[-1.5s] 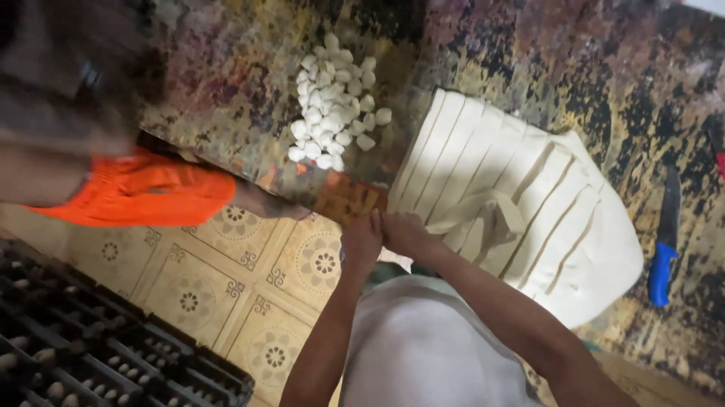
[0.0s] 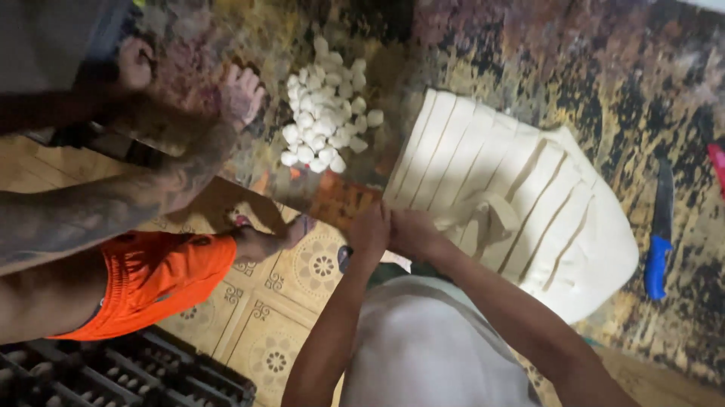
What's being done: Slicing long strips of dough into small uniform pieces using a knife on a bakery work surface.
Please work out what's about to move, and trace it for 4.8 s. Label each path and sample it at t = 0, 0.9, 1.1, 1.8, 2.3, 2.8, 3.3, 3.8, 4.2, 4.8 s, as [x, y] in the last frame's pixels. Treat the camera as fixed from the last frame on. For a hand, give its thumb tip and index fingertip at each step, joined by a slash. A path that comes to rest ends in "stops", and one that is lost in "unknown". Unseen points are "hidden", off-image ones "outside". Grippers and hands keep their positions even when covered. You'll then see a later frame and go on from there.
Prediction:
long dough strip: [473, 210] [468, 216] [476, 223] [474, 227] [478, 223] [466, 223] [459, 222] [452, 221] [447, 221] hidden
left hand: [386, 198]/[381, 210] [373, 181]/[365, 191] [384, 205]/[365, 182] [379, 178]/[360, 159] [417, 203]/[415, 209] [391, 174]/[385, 171] [405, 198]/[399, 214] [401, 192]/[398, 183] [397, 194]/[391, 208] [400, 195]/[396, 212]
right hand: [381, 236]/[391, 225] [377, 239]/[381, 227] [385, 221]/[384, 190] [389, 212]/[391, 204] [412, 227]/[421, 214] [394, 230]/[404, 224] [402, 227]/[411, 224] [396, 203]/[394, 184] [394, 226]/[398, 211] [403, 227]/[402, 201]

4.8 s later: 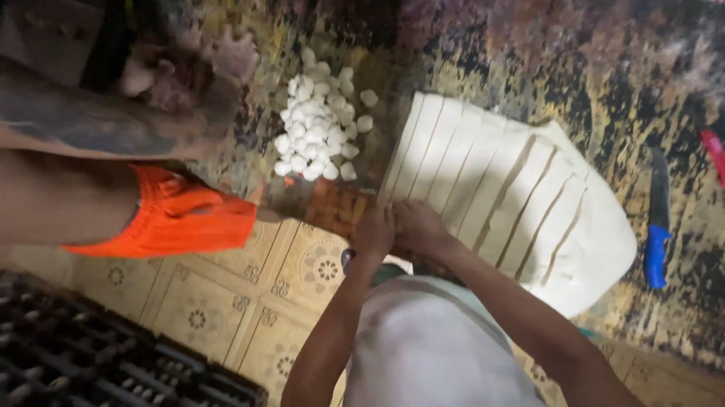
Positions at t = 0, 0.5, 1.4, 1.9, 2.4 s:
left hand: [389, 204]/[387, 221] [387, 206]/[387, 199] [389, 216]/[391, 216] [365, 187]/[343, 171] [395, 219]/[391, 236]
right hand: [395, 235]/[393, 210] [393, 220]/[394, 201] [382, 241]/[385, 217] [385, 230]/[387, 215] [396, 249]/[400, 241]

